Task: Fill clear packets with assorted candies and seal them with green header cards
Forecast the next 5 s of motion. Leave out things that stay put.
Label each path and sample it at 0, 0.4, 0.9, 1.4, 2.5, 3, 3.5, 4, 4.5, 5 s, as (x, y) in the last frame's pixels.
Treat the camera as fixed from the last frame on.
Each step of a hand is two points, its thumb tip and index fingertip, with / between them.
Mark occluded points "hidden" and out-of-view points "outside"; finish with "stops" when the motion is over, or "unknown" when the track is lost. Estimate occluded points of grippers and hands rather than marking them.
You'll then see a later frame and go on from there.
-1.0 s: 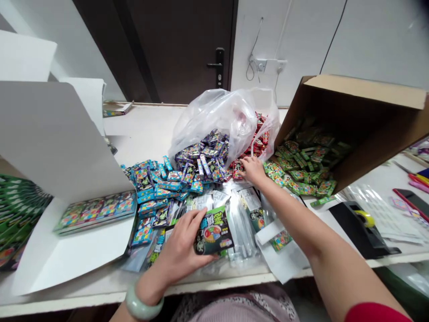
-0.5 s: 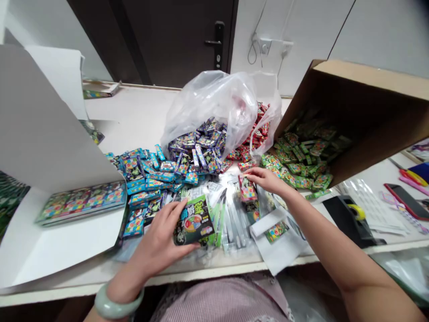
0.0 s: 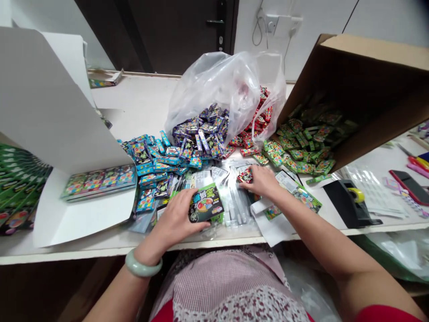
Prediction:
green and black candy packet: (206, 204) (205, 207) (209, 210) (197, 201) (190, 201) (197, 202) (190, 209) (170, 212) (172, 206) (185, 208)
small red candy box: (245, 176) (228, 207) (223, 205) hidden hidden hidden hidden hidden hidden hidden
small purple candy box: hidden hidden (210, 154) (207, 148) (235, 178) (218, 195) hidden hidden hidden hidden
small blue candy box: hidden hidden hidden hidden hidden hidden hidden (188, 164) (221, 181) (224, 188)
left hand: (205, 221)/(198, 189) (207, 228)/(199, 190) (206, 231)/(203, 193) (199, 221)/(190, 186) (193, 219)/(184, 186) (198, 223)/(190, 188) (195, 231)/(184, 192) (175, 232)/(159, 196) (177, 226)/(164, 192) (187, 228)/(179, 193)
right hand: (243, 182)/(251, 171) (238, 216)/(221, 195) (228, 215)/(219, 188) (213, 162)/(213, 158) (240, 179)/(236, 170) (232, 202)/(216, 187) (208, 207)/(197, 194) (194, 166)/(192, 162) (223, 176)/(219, 171) (224, 195)/(221, 174)

